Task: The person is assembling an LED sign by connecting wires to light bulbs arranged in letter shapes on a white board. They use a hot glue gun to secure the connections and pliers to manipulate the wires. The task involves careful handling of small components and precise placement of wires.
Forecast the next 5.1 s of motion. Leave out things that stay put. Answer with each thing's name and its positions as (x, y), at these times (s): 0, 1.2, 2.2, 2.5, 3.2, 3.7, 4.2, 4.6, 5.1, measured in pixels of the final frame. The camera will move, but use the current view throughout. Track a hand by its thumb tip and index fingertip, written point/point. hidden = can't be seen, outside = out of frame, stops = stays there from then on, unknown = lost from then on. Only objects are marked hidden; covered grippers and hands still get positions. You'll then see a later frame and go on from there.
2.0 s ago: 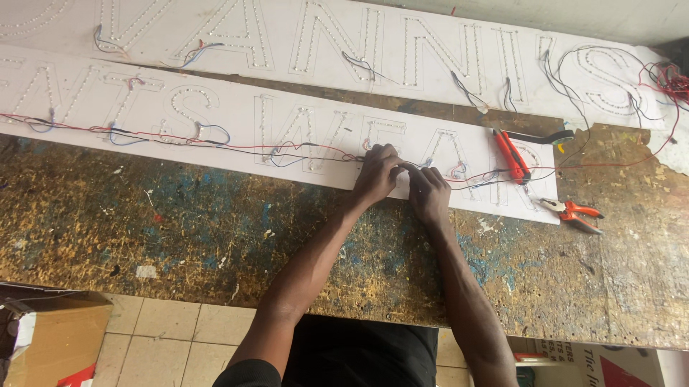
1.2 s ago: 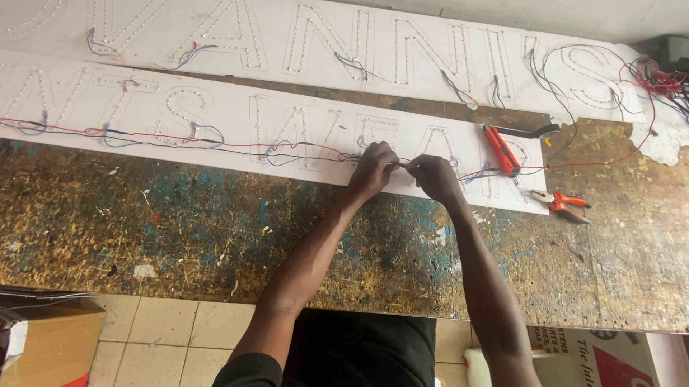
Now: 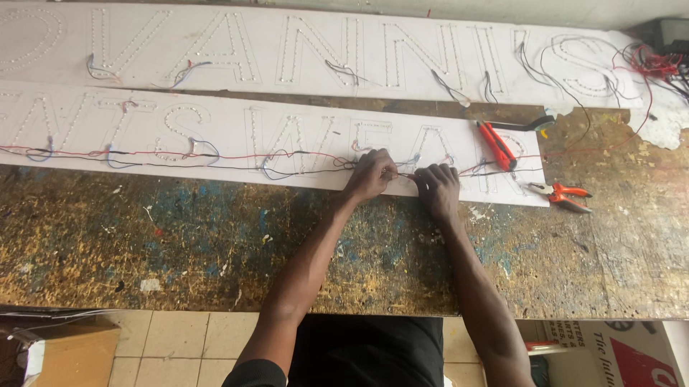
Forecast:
red utility knife: (496, 145) (496, 145) (496, 145) (496, 145) (496, 145) (496, 145) (493, 137) (555, 141) (553, 147)
long red wire: (401, 173) (407, 176) (412, 178) (414, 170) (410, 170) (423, 176) (489, 168) (488, 157) (488, 157)
left hand: (397, 176)/(393, 174) (400, 177)/(396, 174) (401, 172)/(397, 171) (404, 166)/(398, 166) (401, 171)/(396, 169) (405, 173)/(405, 166) (446, 161)/(447, 158) (506, 138)/(511, 134) (507, 140)/(513, 126)
right hand: (408, 173)/(416, 177) (473, 176)/(471, 173) (467, 182)/(468, 176) (433, 170)/(434, 168) (471, 167)/(470, 170) (494, 164)/(510, 145) (493, 155)/(515, 127) (543, 153)/(555, 134) (547, 152)/(555, 139)

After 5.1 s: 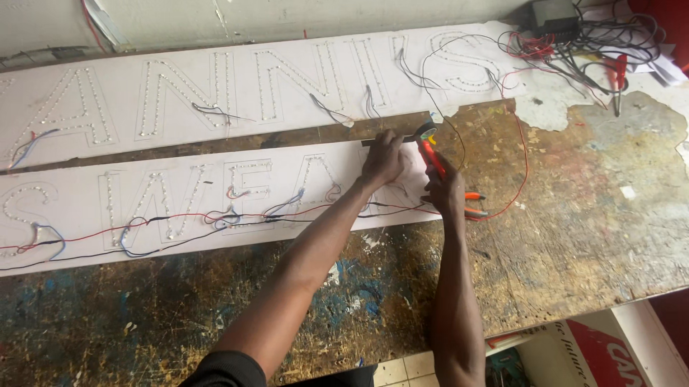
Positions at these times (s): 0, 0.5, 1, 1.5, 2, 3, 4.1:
red utility knife: (433, 158) (431, 158) (429, 157) (434, 156) (432, 155) (410, 149) (311, 196)
strip of black electrical tape: (388, 140) (386, 143) (386, 141) (387, 142) (389, 139) (350, 117) (246, 210)
long red wire: (307, 209) (307, 209) (307, 209) (307, 209) (307, 209) (307, 209) (211, 236)
left hand: (400, 154)/(403, 138) (404, 157)/(409, 142) (401, 156)/(411, 141) (401, 155)/(407, 138) (402, 150)/(405, 126) (357, 117)/(344, 100) (252, 206)/(251, 200)
right hand: (428, 164)/(436, 149) (429, 164)/(432, 152) (427, 164)/(430, 150) (431, 163)/(433, 148) (430, 161)/(432, 146) (410, 160)/(413, 142) (261, 208)/(263, 184)

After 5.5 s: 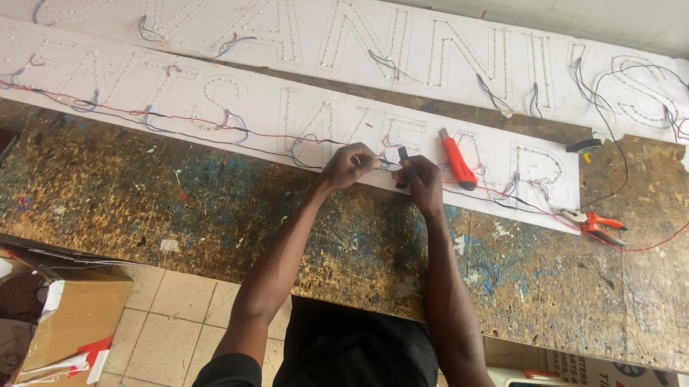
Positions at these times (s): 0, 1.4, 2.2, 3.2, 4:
strip of black electrical tape: (404, 163) (434, 151) (468, 175) (442, 173) (455, 174)
white LED sign board lettered GENTS WEAR: (295, 126) (308, 125) (344, 142) stops
long red wire: (388, 163) (408, 160) (436, 178) (433, 178) (444, 179)
left hand: (378, 162)/(377, 163) (388, 173)/(391, 177) (424, 189)/(425, 183) (420, 186)/(426, 183) (433, 188)/(432, 187)
right hand: (403, 162)/(398, 162) (429, 161)/(423, 158) (470, 173)/(458, 176) (446, 178)/(437, 178) (456, 179)/(448, 177)

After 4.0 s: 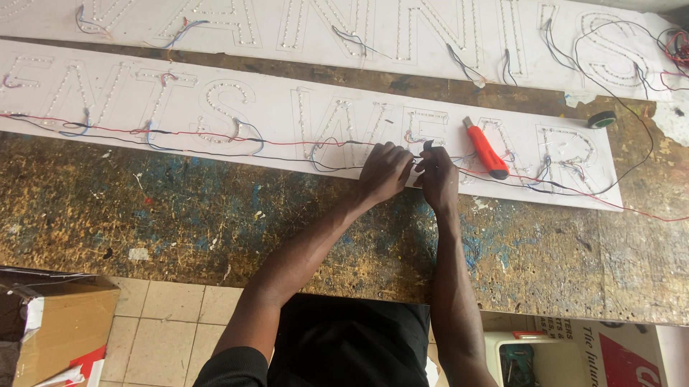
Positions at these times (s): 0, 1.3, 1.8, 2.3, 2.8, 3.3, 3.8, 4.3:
strip of black electrical tape: (427, 151) (430, 149) (427, 149) (425, 168) (423, 187) stops
left hand: (408, 166)/(407, 165) (418, 153)/(413, 162) (407, 159)/(412, 163) (403, 157)/(411, 143) (400, 158)/(412, 140) (401, 154)/(411, 145) (401, 157)/(411, 151) (399, 152)/(401, 155)
right hand: (429, 155)/(420, 154) (433, 145)/(422, 150) (431, 148)/(420, 154) (430, 163)/(426, 166) (432, 182)/(426, 176) (412, 147)/(412, 157) (414, 151)/(410, 161) (414, 155)/(416, 158)

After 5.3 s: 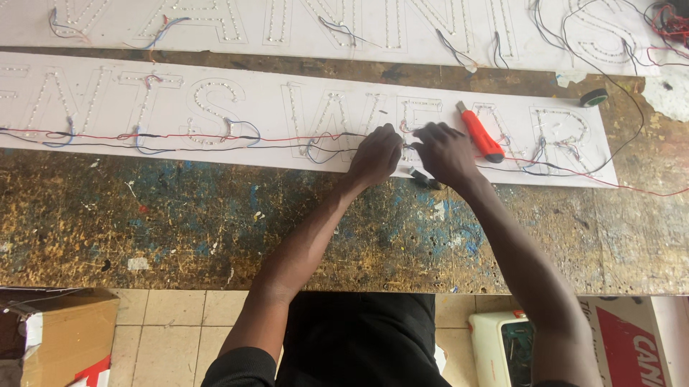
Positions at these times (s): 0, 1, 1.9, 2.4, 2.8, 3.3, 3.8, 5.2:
strip of black electrical tape: (424, 180) (415, 179) (409, 157) (405, 151) (405, 150) (402, 148) (401, 149) (397, 159)
left hand: (399, 146)/(396, 150) (400, 147)/(402, 146) (395, 147)/(401, 146) stops
right hand: (414, 143)/(414, 140) (408, 181)/(410, 164) (416, 161)/(411, 158) (407, 156)/(407, 148) (406, 158)/(406, 148) (404, 155)/(403, 147) (401, 156)/(401, 148) (408, 154)/(403, 140)

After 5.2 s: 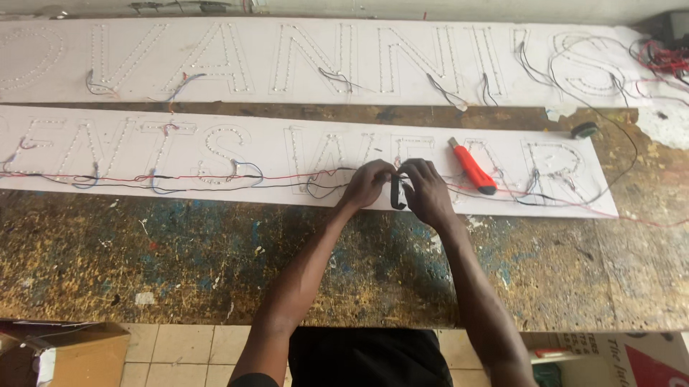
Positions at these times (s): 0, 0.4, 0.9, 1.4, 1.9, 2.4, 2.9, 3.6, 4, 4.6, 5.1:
strip of black electrical tape: (395, 190) (385, 193) (392, 190) (395, 177) (397, 179) (400, 151) (396, 161) (395, 181) (395, 178) (401, 176) (401, 177)
right hand: (405, 185)/(399, 172) (397, 181)/(394, 172) (397, 182)/(395, 178) (397, 170)/(394, 168) (401, 167)/(398, 163) (399, 163)/(398, 168) (401, 182)/(404, 154) (397, 185)/(397, 154) (396, 174)/(392, 172) (404, 169)/(398, 167) (403, 160)/(401, 167)

